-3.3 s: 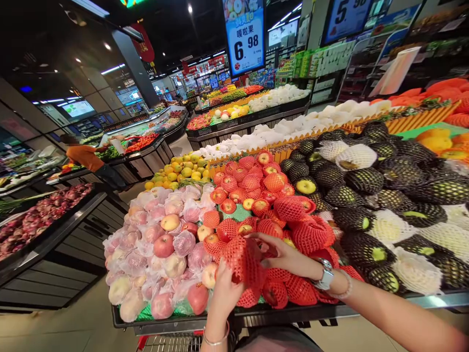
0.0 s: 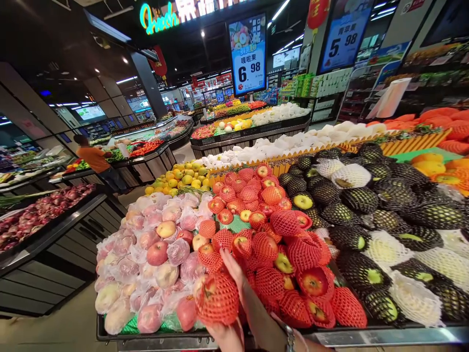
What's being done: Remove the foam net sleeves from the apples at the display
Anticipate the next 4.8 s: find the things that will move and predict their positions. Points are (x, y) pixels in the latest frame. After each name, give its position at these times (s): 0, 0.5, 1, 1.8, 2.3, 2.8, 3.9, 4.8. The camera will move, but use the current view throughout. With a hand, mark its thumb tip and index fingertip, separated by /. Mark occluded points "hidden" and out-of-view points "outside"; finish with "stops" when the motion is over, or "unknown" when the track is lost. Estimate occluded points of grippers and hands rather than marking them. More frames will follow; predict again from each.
apple in red foam net: (218, 298) (248, 277) (249, 297) (259, 249) stops
apple in orange-red foam net: (207, 229) (207, 229) (207, 229) (226, 215) (226, 223) (210, 229) (238, 199) hidden
left hand: (219, 309)/(214, 276) (251, 311)/(222, 269) (255, 316)/(259, 276) (223, 221)/(226, 207) (227, 228)/(230, 222) (209, 238)/(214, 218) (239, 206)/(242, 193) (244, 203)/(239, 192)
right hand: (235, 286)/(227, 255) (259, 262)/(239, 251) unknown

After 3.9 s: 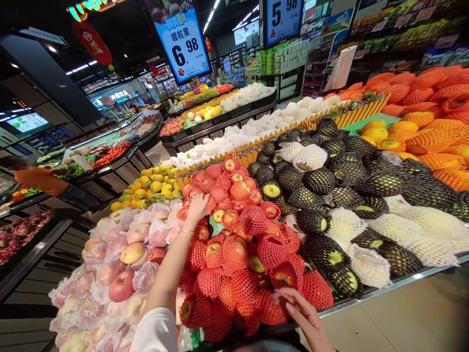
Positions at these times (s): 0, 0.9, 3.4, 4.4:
right hand: (286, 303)/(275, 296) (281, 320)/(272, 313) outside (274, 302)/(265, 291)

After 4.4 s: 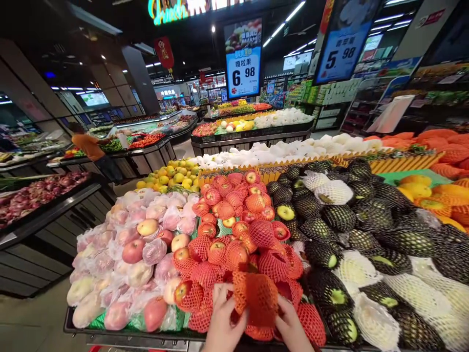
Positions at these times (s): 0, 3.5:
orange foam net sleeve: (255, 297) (228, 250)
left hand: (240, 304)/(244, 304) (207, 289)/(208, 270)
right hand: (264, 308)/(257, 297) (235, 246)/(237, 231)

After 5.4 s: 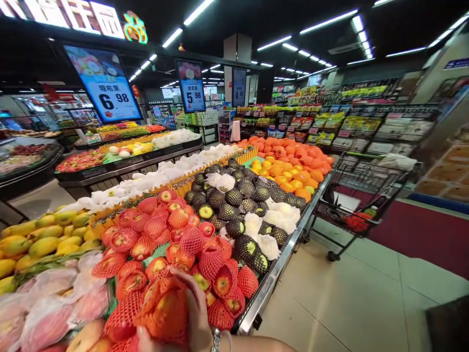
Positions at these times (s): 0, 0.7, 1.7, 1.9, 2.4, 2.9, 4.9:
orange foam net sleeve: (164, 311) (163, 300) (142, 344) (152, 334) (167, 299) (150, 245) (139, 261)
red-yellow apple: (166, 305) (163, 300) (142, 344) (152, 334) (167, 299) (150, 245) (139, 261)
right hand: (187, 291)/(174, 277) (164, 330)/(181, 269) (150, 316)/(152, 311) (163, 300)/(160, 298) (173, 276)/(169, 279) (179, 262)/(173, 249) unknown

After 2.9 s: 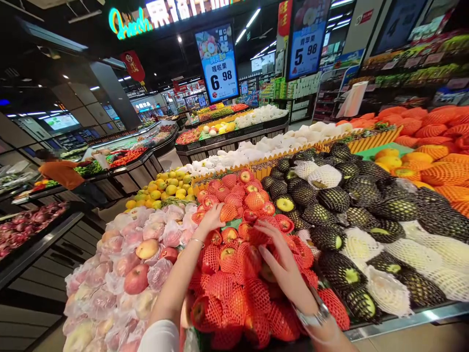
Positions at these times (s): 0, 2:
orange foam net sleeve: (229, 212) (219, 221)
red-yellow apple: (229, 212) (219, 221)
left hand: (224, 224)/(226, 206) (256, 297)/(253, 256)

